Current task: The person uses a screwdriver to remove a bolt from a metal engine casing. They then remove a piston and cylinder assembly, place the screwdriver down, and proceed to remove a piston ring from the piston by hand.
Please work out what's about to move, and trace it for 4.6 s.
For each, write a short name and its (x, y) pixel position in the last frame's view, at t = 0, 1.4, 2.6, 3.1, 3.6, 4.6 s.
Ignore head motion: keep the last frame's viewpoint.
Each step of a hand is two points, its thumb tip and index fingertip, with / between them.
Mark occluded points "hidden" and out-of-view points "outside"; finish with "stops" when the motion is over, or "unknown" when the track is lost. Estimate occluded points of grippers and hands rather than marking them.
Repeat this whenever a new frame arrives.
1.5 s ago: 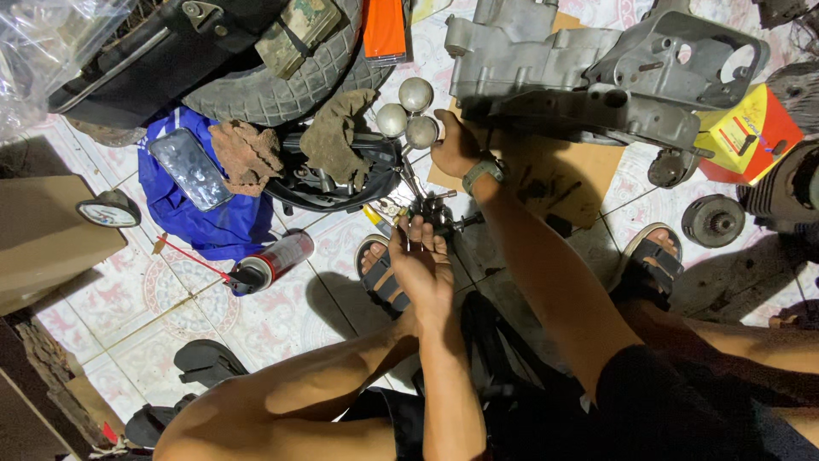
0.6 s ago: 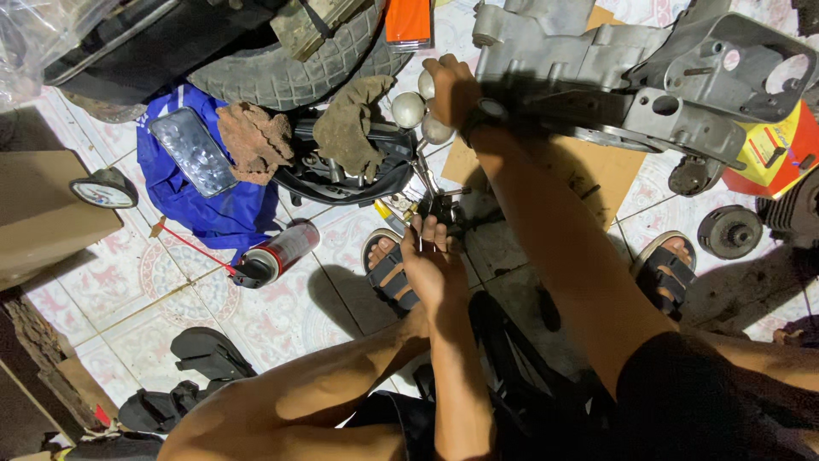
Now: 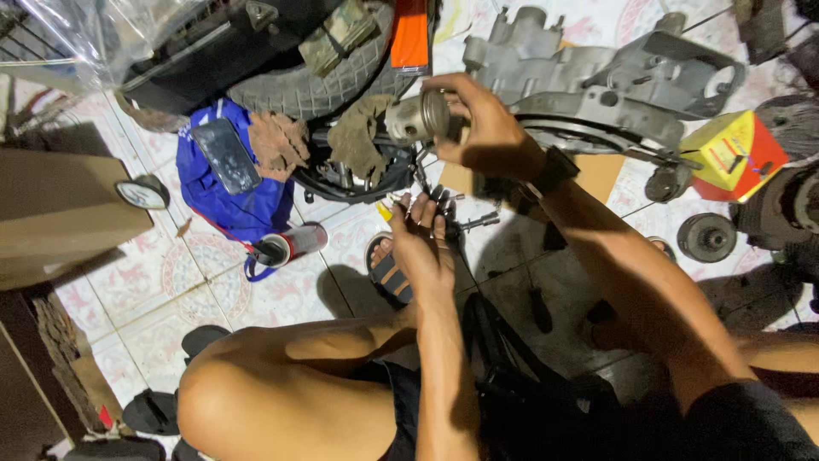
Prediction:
metal piston: (418, 118) (602, 296) (596, 257) (599, 257) (604, 265) (594, 287)
thin piston ring: (436, 114) (666, 305) (650, 266) (655, 267) (663, 280) (626, 305)
thin piston ring: (429, 115) (656, 305) (641, 266) (644, 266) (650, 278) (609, 295)
left hand: (394, 210)/(407, 195) (641, 325)/(601, 250) (621, 240)/(592, 225) (628, 247)/(595, 225) (627, 245)/(605, 227) (616, 246)/(622, 245)
right hand: (439, 150)/(422, 85) (662, 358)/(670, 272) (652, 301)/(657, 231) (658, 299)/(665, 232) (674, 311)/(677, 248) (663, 262)/(654, 260)

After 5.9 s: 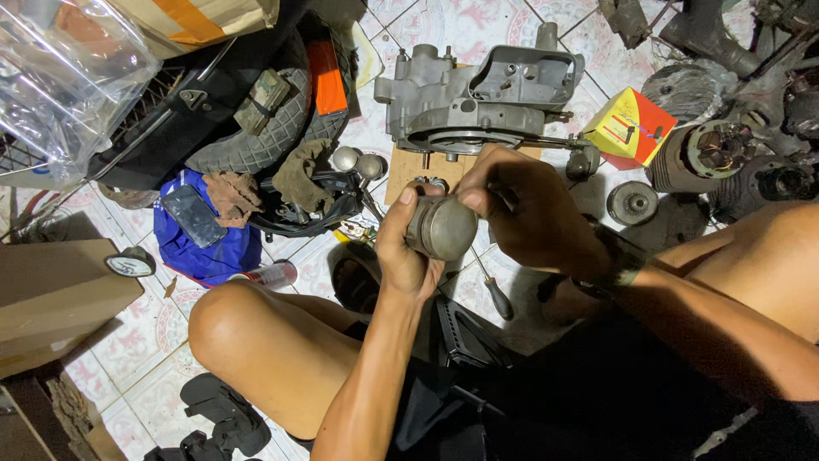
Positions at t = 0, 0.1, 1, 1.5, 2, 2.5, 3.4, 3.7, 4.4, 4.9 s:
metal piston: (439, 227) (441, 223) (419, 207) (359, 193) (305, 217) (276, 232) (257, 243) (254, 248) (326, 230) (382, 243)
thin piston ring: (448, 228) (451, 224) (457, 210) (491, 178) (477, 171) (455, 177) (407, 201) (394, 190) hidden hidden
thin piston ring: (435, 227) (437, 223) (428, 205) (363, 182) (301, 202) (268, 213) (243, 226) (247, 233) (325, 213) (390, 229)
left hand: (409, 195)/(436, 196) (407, 196)/(433, 196) (384, 189)/(401, 187) (335, 195)/(334, 171) (266, 217)/(296, 183) (227, 234)/(277, 193) (221, 240)/(244, 209) (208, 251)/(250, 217) (336, 242)/(297, 192) (406, 267)/(358, 213)
right hand: (460, 188)/(463, 195) (462, 185)/(462, 194) (447, 258)/(444, 197) (459, 216)/(466, 145) (461, 207)/(461, 138) (445, 209)/(448, 148) (401, 225)/(400, 186) (395, 206)/(392, 173) (383, 181)/(372, 163) (405, 268)/(387, 187)

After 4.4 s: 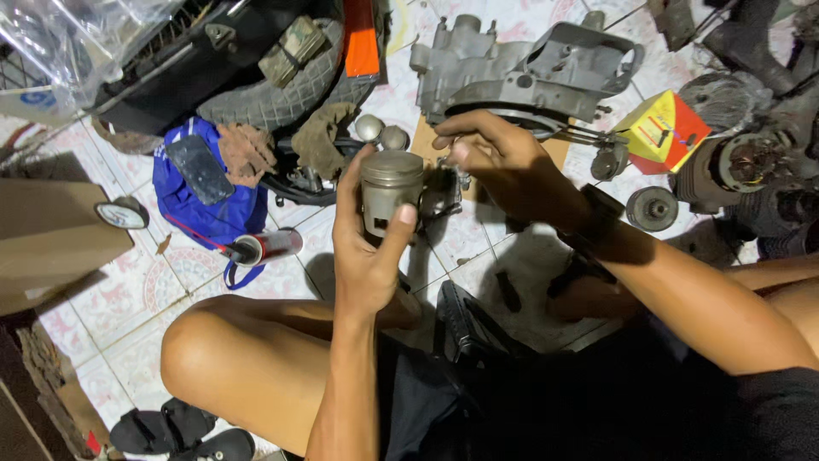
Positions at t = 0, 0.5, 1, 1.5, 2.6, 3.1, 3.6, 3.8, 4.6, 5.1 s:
metal piston: (390, 192) (448, 212) (460, 213) (447, 221) (452, 242) (453, 245) (454, 248) (450, 251) (451, 257) (452, 248)
thin piston ring: (392, 173) (461, 199) (488, 207) (478, 222) (487, 245) (489, 252) (489, 258) (485, 265) (467, 275) (472, 263)
left hand: (404, 206)/(360, 146) (468, 242)/(427, 177) (457, 248)/(426, 169) (443, 215)/(431, 182) (459, 240)/(445, 208) (457, 247)/(453, 210) (457, 235)/(462, 205) (452, 242)/(457, 212) (437, 228)/(467, 217) (429, 220)/(461, 205)
right hand: (452, 147)/(436, 126) (479, 243)/(466, 152) (487, 236)/(468, 163) (470, 259)/(462, 191) (482, 262)/(471, 213) (481, 266)/(478, 223) (483, 265)/(485, 238) (480, 268)/(481, 241) (480, 251)/(492, 253) (490, 225)/(507, 248)

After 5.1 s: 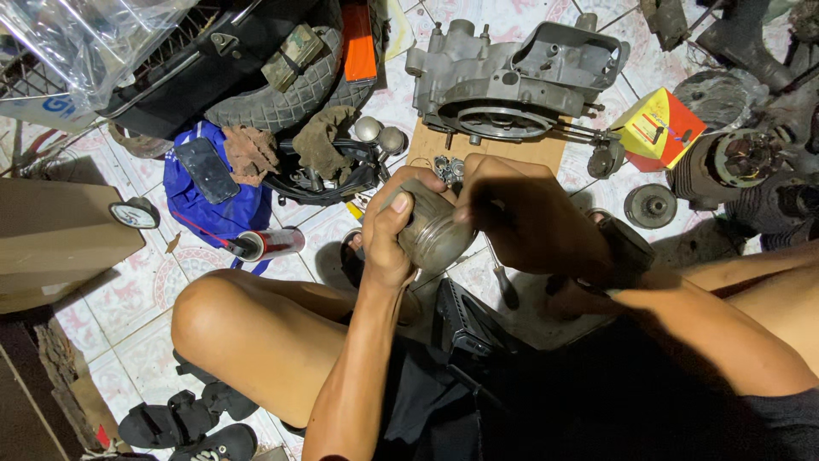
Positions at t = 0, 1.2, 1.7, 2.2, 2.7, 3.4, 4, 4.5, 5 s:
metal piston: (431, 229) (383, 152) (396, 142) (390, 116) (398, 118) (409, 132) (409, 132) (409, 132) hidden
thin piston ring: (447, 239) (504, 147) (536, 147) (526, 144) (540, 144) (517, 142) (264, 316) outside outside
left hand: (405, 200)/(438, 187) (369, 145)/(383, 147) (410, 149)/(384, 135) (403, 121)/(376, 105) (407, 129)/(384, 112) (378, 62)/(394, 81) (234, 350)/(213, 292) outside outside
right hand: (460, 202)/(477, 223) (525, 146)/(521, 155) (555, 142)/(550, 147) (539, 145)/(536, 141) (554, 144)/(550, 131) (524, 147)/(514, 110) (297, 333)/(254, 277) outside outside

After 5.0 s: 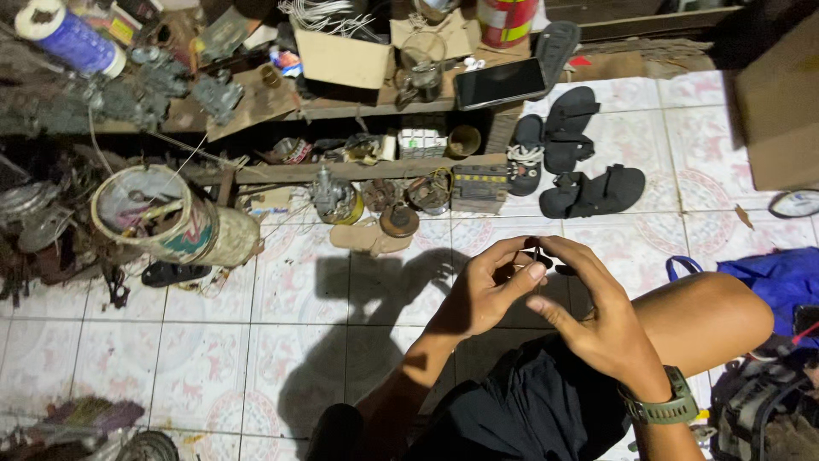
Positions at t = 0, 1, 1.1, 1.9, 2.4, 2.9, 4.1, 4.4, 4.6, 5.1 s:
thin piston ring: (539, 266) (465, 299) (469, 311) (471, 335) (468, 333) (456, 317) (436, 322) (421, 329) stops
left hand: (537, 270)/(541, 242) (467, 306)/(470, 282) (473, 323)/(476, 297) (477, 343)/(479, 324) (470, 338)/(475, 322) (455, 314)/(468, 307) (436, 317)/(447, 307) (424, 320)/(435, 312) stops
right hand: (533, 302)/(542, 241) (468, 326)/(464, 277) (469, 337)/(465, 288) (468, 362)/(465, 314) (460, 359)/(462, 310) (446, 342)/(454, 293) (429, 351)/(430, 299) (415, 359)/(411, 308) stops

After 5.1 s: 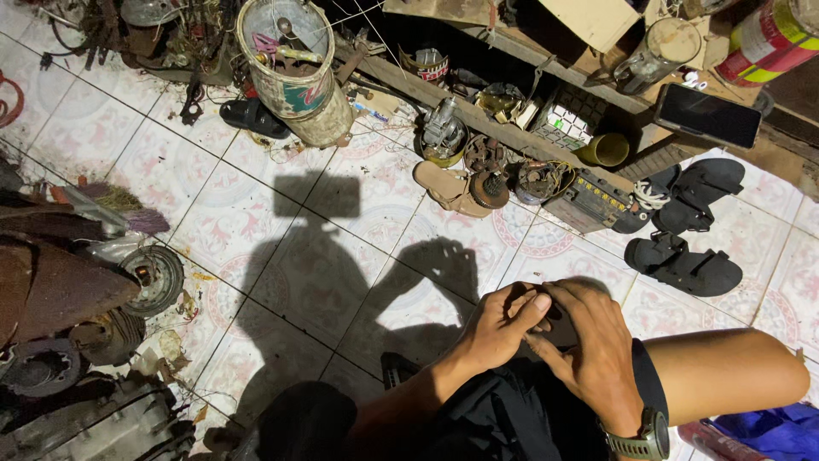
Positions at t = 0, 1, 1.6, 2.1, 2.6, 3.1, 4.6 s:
thin piston ring: (539, 309) (546, 309) (540, 317) (552, 321) (573, 335) (605, 346) outside
left hand: (545, 303)/(549, 303) (552, 299)/(553, 305) (551, 309)/(552, 313) (560, 314)/(548, 323) (576, 341)/(581, 334) (613, 350)/(617, 348) outside
right hand: (529, 335)/(548, 290) (533, 334)/(554, 288) (533, 342)/(553, 297) (539, 347)/(565, 298) (562, 356)/(588, 310) (592, 366)/(621, 323) outside

